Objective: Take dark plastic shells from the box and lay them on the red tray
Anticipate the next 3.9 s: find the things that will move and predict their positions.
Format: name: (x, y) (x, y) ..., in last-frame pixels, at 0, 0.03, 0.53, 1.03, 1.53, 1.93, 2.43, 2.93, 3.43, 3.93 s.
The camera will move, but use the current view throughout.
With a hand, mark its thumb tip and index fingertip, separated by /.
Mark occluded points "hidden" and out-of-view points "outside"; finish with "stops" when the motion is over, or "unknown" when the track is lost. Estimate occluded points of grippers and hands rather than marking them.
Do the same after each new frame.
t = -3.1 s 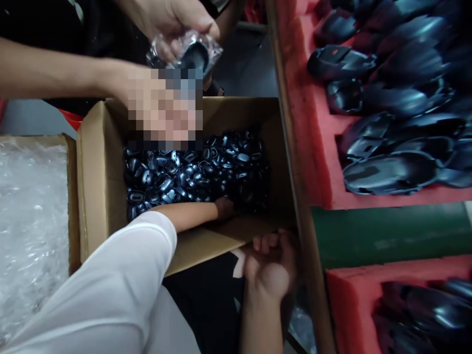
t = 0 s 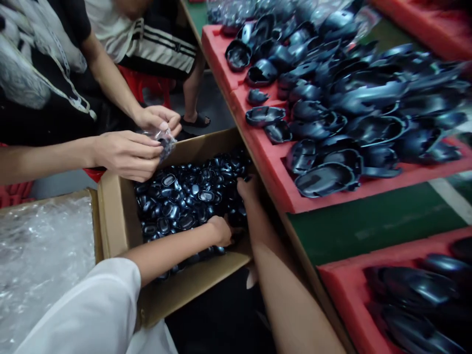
crumpled clear plastic wrappers: hidden hidden hidden (206, 249) (206, 252) (208, 247) (203, 256) (199, 259) (205, 254) hidden
left hand: (233, 231)/(224, 221) (234, 239)/(225, 229) (230, 245)/(226, 239) (233, 274)/(233, 270) (229, 269)/(231, 273) (199, 211)/(196, 217) (190, 195)/(192, 200) (228, 262)/(223, 249) (225, 274)/(226, 276) (211, 237)/(212, 230)

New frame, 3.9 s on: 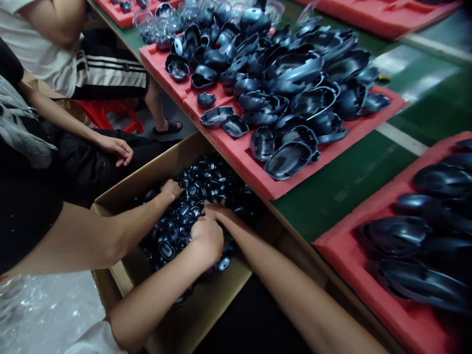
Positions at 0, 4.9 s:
left hand: (214, 243)/(213, 234) (207, 196)/(212, 190)

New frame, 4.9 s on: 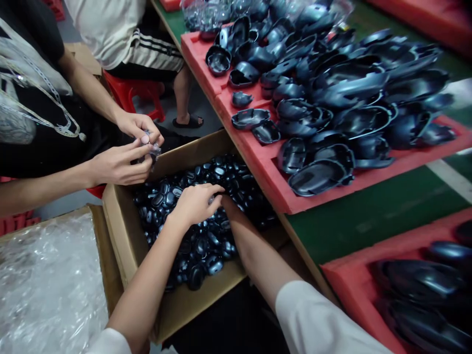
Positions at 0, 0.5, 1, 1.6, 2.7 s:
crumpled clear plastic wrappers: hidden hidden (180, 188) (173, 236) hidden
dark plastic shell: hidden hidden (205, 197) (202, 234) hidden
left hand: (219, 195)/(225, 190) (216, 193)/(223, 188) (192, 182)/(196, 176) (191, 237)/(188, 224) (214, 226)/(212, 222)

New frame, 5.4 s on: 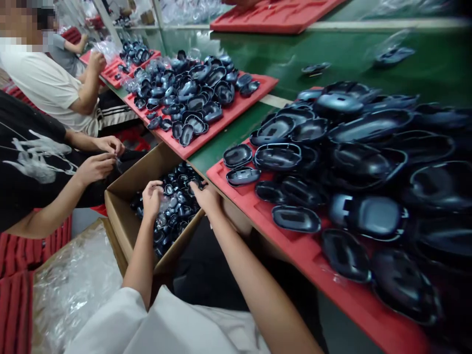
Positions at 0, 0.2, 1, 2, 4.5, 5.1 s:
crumpled clear plastic wrappers: (162, 203) (165, 199) (173, 193) (170, 204) hidden (148, 219)
left hand: (161, 187)/(162, 186) (171, 195)/(167, 194) (180, 194)/(180, 194) (176, 191)/(174, 186) unknown

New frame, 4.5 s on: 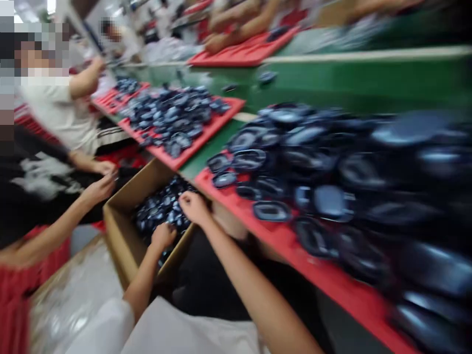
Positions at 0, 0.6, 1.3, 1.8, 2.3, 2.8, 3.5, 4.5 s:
crumpled clear plastic wrappers: hidden (144, 231) (124, 261) (132, 255) (132, 254) (130, 254) (136, 230) (159, 226)
dark plastic shell: hidden hidden hidden hidden hidden (177, 213) (153, 210) hidden

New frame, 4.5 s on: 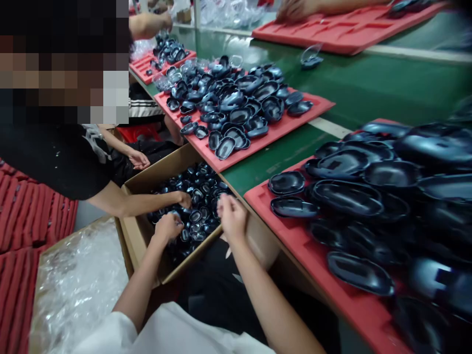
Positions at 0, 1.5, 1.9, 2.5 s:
right hand: (219, 196)/(221, 210) (198, 205)/(204, 207) unknown

